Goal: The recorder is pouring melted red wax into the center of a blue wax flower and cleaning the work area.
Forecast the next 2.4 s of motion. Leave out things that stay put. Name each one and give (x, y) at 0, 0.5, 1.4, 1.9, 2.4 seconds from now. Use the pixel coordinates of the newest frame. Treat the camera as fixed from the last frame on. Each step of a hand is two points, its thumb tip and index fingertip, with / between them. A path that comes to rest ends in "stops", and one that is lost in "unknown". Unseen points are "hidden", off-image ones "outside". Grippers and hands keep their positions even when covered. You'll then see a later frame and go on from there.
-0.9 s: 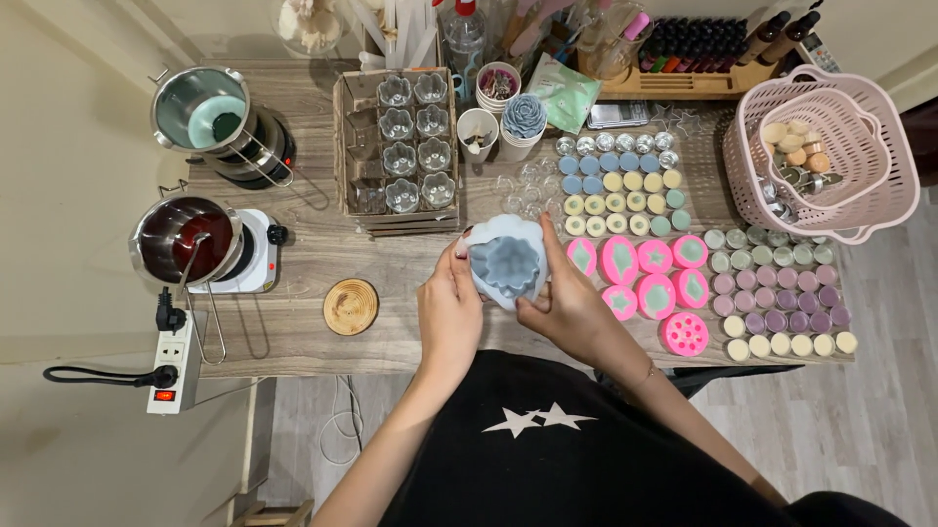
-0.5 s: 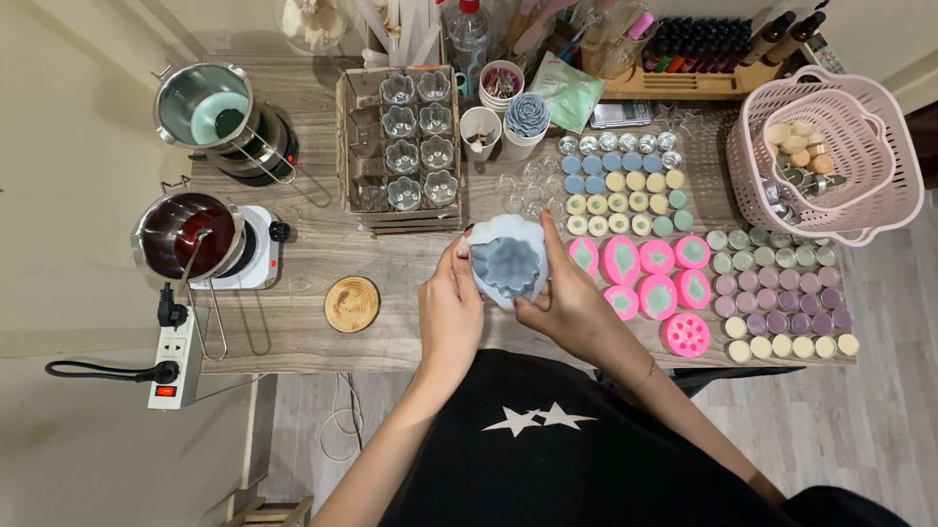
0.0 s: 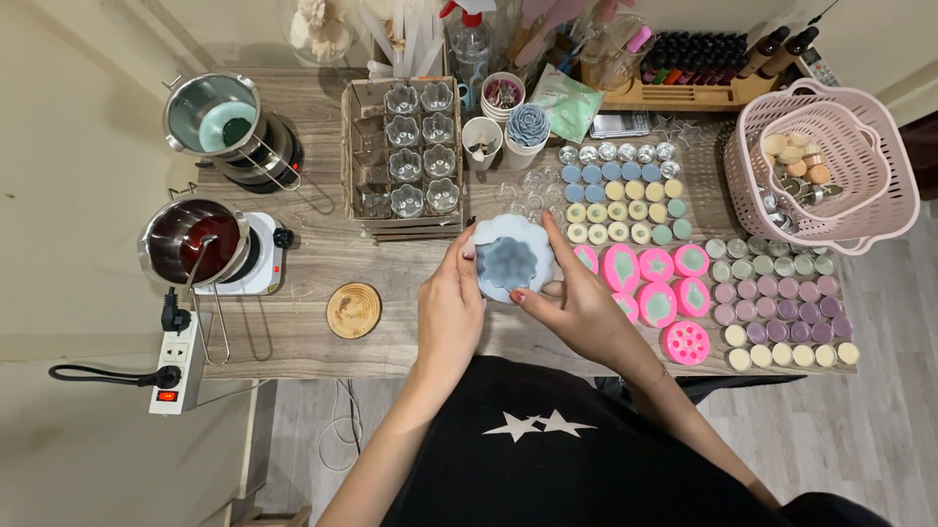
pale silicone mold with blue wax flower: (513, 258) (531, 252) (529, 276) stops
left hand: (468, 249)/(472, 228) (521, 255)/(490, 198) (509, 260)/(508, 237) (491, 260)/(499, 242) (508, 269)/(502, 242)
right hand: (517, 296)/(546, 215) (543, 248)/(530, 225) (534, 280)/(520, 252) (536, 283)/(526, 264) (527, 283)/(517, 259)

